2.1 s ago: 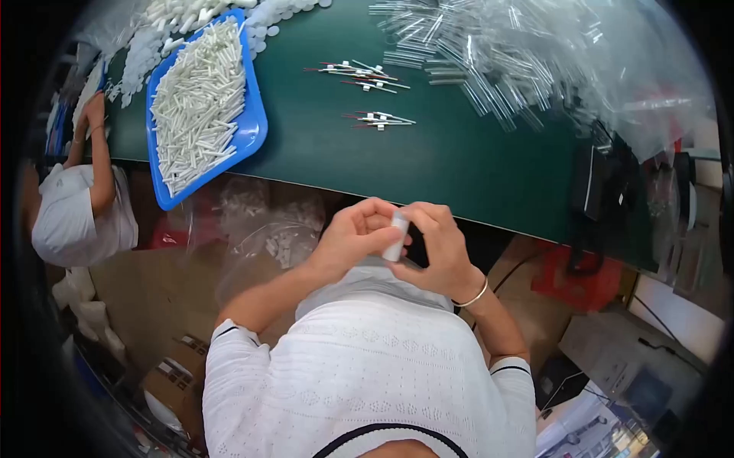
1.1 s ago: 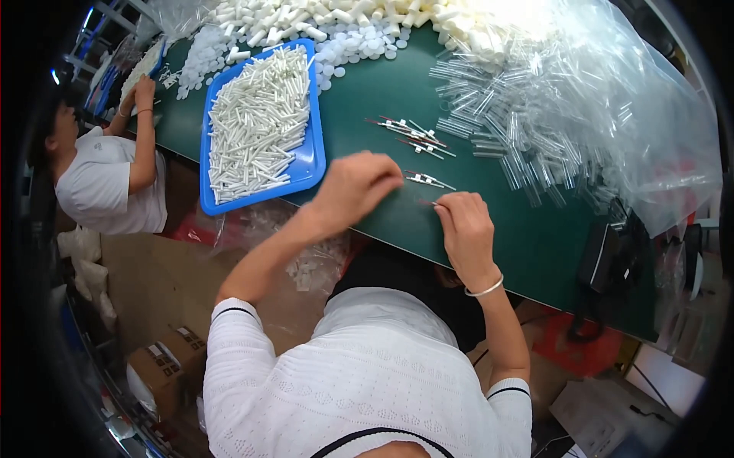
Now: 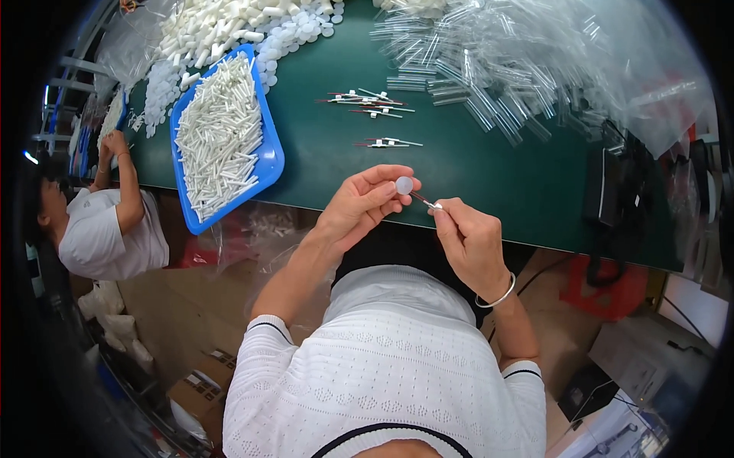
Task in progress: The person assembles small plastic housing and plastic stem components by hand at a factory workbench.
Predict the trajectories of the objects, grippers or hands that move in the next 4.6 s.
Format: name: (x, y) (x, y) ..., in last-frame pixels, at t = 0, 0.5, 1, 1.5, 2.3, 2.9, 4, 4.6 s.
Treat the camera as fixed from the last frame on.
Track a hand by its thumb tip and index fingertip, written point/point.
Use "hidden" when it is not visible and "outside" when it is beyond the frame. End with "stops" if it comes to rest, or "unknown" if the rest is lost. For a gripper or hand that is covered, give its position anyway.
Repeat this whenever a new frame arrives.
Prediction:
thin stem with red wire and white block: (432, 205) (433, 210) (424, 209) (419, 216) (409, 228) (399, 210) (435, 192) (440, 187)
translucent round cap: (404, 184) (401, 191) (408, 201) (410, 212) (425, 214) (420, 198) (441, 187) (447, 186)
thin white sleeve: hidden hidden hidden hidden hidden (267, 141) (425, 190) (418, 185)
left hand: (392, 185)/(408, 170) (393, 194)/(405, 178) (400, 205)/(409, 186) (406, 219)/(411, 200) (255, 166)/(249, 163) (264, 151)/(259, 145) (416, 194)/(426, 175) (427, 200)/(429, 187)
right hand: (440, 210)/(441, 211) (440, 217)/(443, 221) (426, 217)/(429, 217) (415, 216)/(417, 211) (422, 223)/(416, 208) (420, 204)/(414, 190) (444, 195)/(437, 187) (446, 188)/(444, 183)

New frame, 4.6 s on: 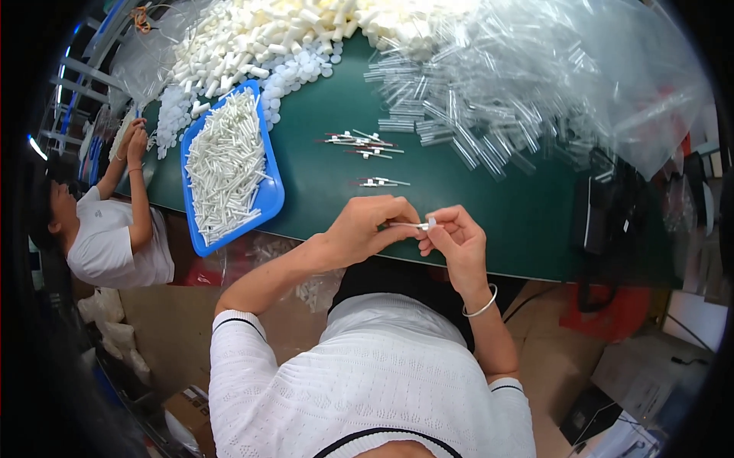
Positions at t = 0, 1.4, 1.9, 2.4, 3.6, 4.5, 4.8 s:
thin stem with red wire and white block: (422, 227) (449, 216) (433, 211) hidden hidden hidden hidden
translucent round cap: (431, 224) (456, 214) (440, 212) (433, 227) hidden (427, 291) (451, 273)
thin white sleeve: (404, 224) (432, 217) (421, 210) (410, 227) hidden hidden hidden
white foam cylinder: hidden (373, 63) (410, 216) (410, 221) (436, 257) (418, 290) (440, 285)
clear plastic tube: hidden hidden hidden hidden (415, 254) (416, 290) (440, 285)
left hand: (412, 238)/(413, 226) (373, 72)/(361, 72) (401, 225)/(406, 206) (396, 226)/(402, 211) (424, 265)/(436, 247) (415, 291)/(411, 294) (448, 282)/(447, 281)
right hand: (430, 227)/(429, 222) (456, 217)/(449, 205) (452, 213)/(434, 202) (428, 235)/(430, 219) (447, 266)/(447, 249) (426, 295)/(430, 293) (450, 284)/(428, 279)

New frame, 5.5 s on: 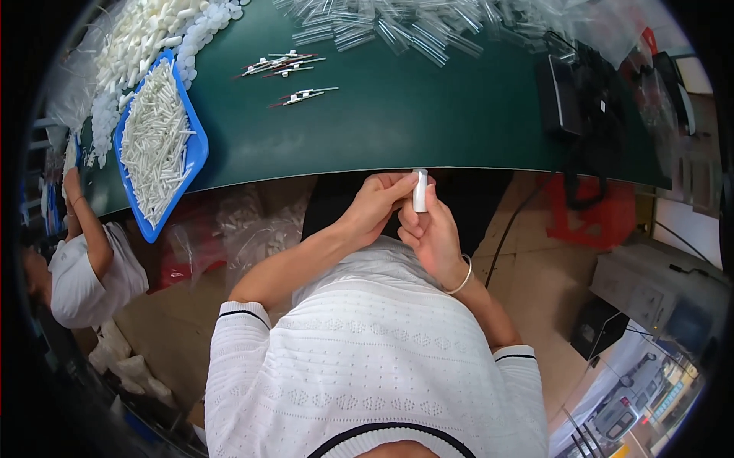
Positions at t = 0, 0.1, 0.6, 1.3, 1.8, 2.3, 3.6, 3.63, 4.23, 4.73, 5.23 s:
translucent round cap: (420, 174) (416, 175) (412, 176) (378, 187) (351, 186) hidden hidden hidden hidden hidden hidden
white foam cylinder: (420, 195) (415, 196) (412, 196) (384, 212) (351, 211) hidden hidden hidden hidden hidden hidden
clear plastic tube: (420, 194) (415, 195) (412, 195) (384, 211) (351, 210) hidden hidden hidden hidden hidden hidden
thin stem with red wire and white block: (295, 97) (295, 97) (295, 97) (295, 97) (295, 97) (298, 103) (351, 125) (349, 128) (359, 149) (352, 146) (351, 155)
translucent round cap: hidden hidden hidden hidden hidden hidden (316, 116) (322, 119) (330, 130) (345, 144) (342, 155)
thin stem with red wire and white block: (306, 94) (306, 94) (306, 94) (306, 94) (306, 94) (307, 99) (324, 79) stops
left hand: (416, 178)/(431, 185) (410, 173)/(421, 179) (403, 173)/(416, 174) (372, 189)/(389, 190) (346, 191)/(362, 191) (262, 258)/(257, 252) (299, 106)/(311, 95) (305, 111)/(318, 101) (317, 129)/(336, 121) (334, 150)/(344, 137) (336, 169)/(339, 145)
right hand: (432, 184)/(413, 206) (429, 187)/(408, 209) (425, 183)/(403, 198) (394, 233)/(384, 185) (358, 228)/(343, 176) (325, 98)/(316, 89) (358, 125)/(346, 148) (357, 127)/(345, 151) (365, 151)/(366, 171) (352, 153)/(360, 158) (347, 165)/(345, 158)

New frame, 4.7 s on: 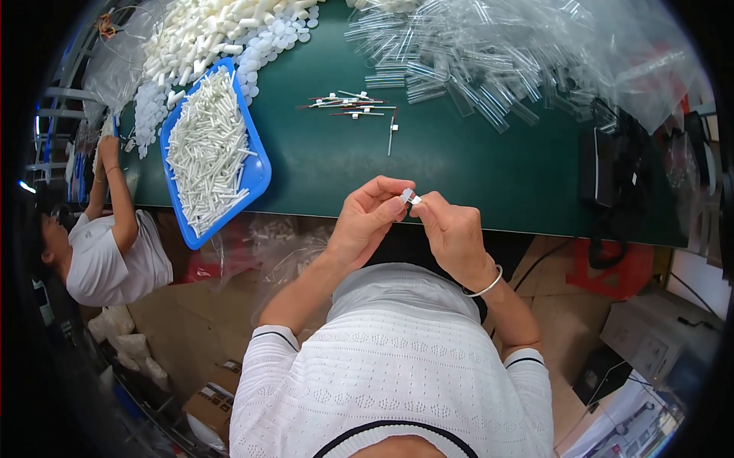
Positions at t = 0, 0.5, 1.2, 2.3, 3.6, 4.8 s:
thin stem with red wire and white block: (415, 200) (413, 209) (406, 202) (402, 179) (443, 196) hidden
translucent round cap: (407, 196) (405, 208) (417, 187) (412, 177) (450, 194) hidden
thin white sleeve: hidden hidden hidden (396, 181) (426, 198) hidden
white foam cylinder: hidden hidden hidden hidden (419, 190) (475, 206)
left hand: (398, 202)/(407, 188) (399, 221)/(404, 199) (257, 154)/(257, 144) (383, 163)/(388, 143) (406, 203)/(412, 188) (448, 211)/(462, 193)
right hand: (414, 207)/(419, 211) (408, 216)/(406, 209) (416, 195)/(406, 177) (407, 187)/(408, 172) (458, 191)/(443, 184) (483, 217)/(488, 199)

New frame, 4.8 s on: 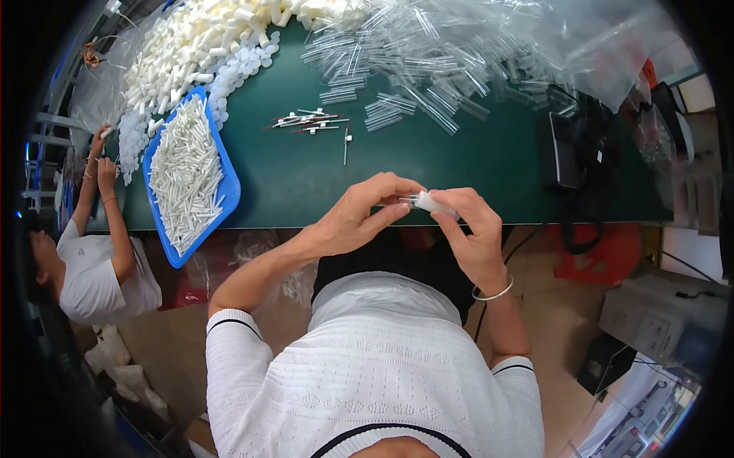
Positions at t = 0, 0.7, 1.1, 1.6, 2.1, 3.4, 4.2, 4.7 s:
translucent round cap: hidden (410, 235) (412, 233) (406, 256) (435, 230) (403, 230) hidden hidden
white foam cylinder: (429, 203) (400, 236) (403, 234) (399, 259) (430, 249) (401, 252) hidden hidden
clear plastic tube: (401, 200) (398, 237) (401, 234) (399, 259) (430, 248) (401, 251) hidden hidden
thin stem with red wire and white block: (347, 140) (347, 140) (347, 140) (347, 140) (347, 140) (347, 140) (361, 157) (373, 186)
left hand: (404, 211)/(416, 193) (396, 234)/(404, 239) (401, 233)/(406, 238) (401, 263)/(403, 257) (430, 238)/(435, 237) (391, 233)/(409, 236) (297, 278)/(293, 268) (352, 192)/(358, 182)
right hand: (438, 213)/(440, 194) (414, 238)/(418, 234) (416, 239)/(413, 208) (416, 263)/(418, 253) (442, 241)/(418, 244) (405, 267)/(406, 225) (369, 178)/(362, 168) (379, 192)/(376, 179)

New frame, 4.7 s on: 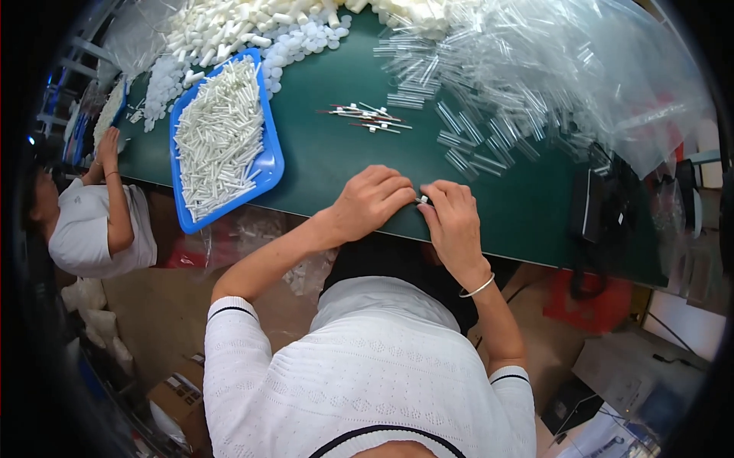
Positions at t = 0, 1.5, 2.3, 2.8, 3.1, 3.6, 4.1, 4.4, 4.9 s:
thin stem with red wire and white block: (423, 199) (433, 228) (423, 232) (413, 252) (405, 238) (447, 208) (439, 210) (411, 210) (434, 200)
translucent round cap: hidden (404, 210) (415, 228) (420, 243) (416, 229) (460, 207) (451, 208) (418, 213) (441, 200)
thin white sleeve: hidden hidden hidden hidden (260, 168) (411, 208) (408, 208) (405, 213) (416, 199)
left hand: (399, 200)/(408, 191) (393, 206)/(409, 195) (409, 236)/(416, 219) (314, 205)/(316, 194) (257, 165)/(255, 160) (402, 216)/(410, 208) (402, 215)/(405, 208) (395, 213)/(398, 208) (349, 27)/(345, 28)
right hand: (426, 206)/(428, 193) (437, 233)/(438, 238) (420, 234)/(421, 230) (419, 253)/(408, 237) (415, 240)/(409, 223) (465, 212)/(461, 194) (451, 215)/(451, 198) (415, 216)/(418, 213) (437, 209)/(438, 190)

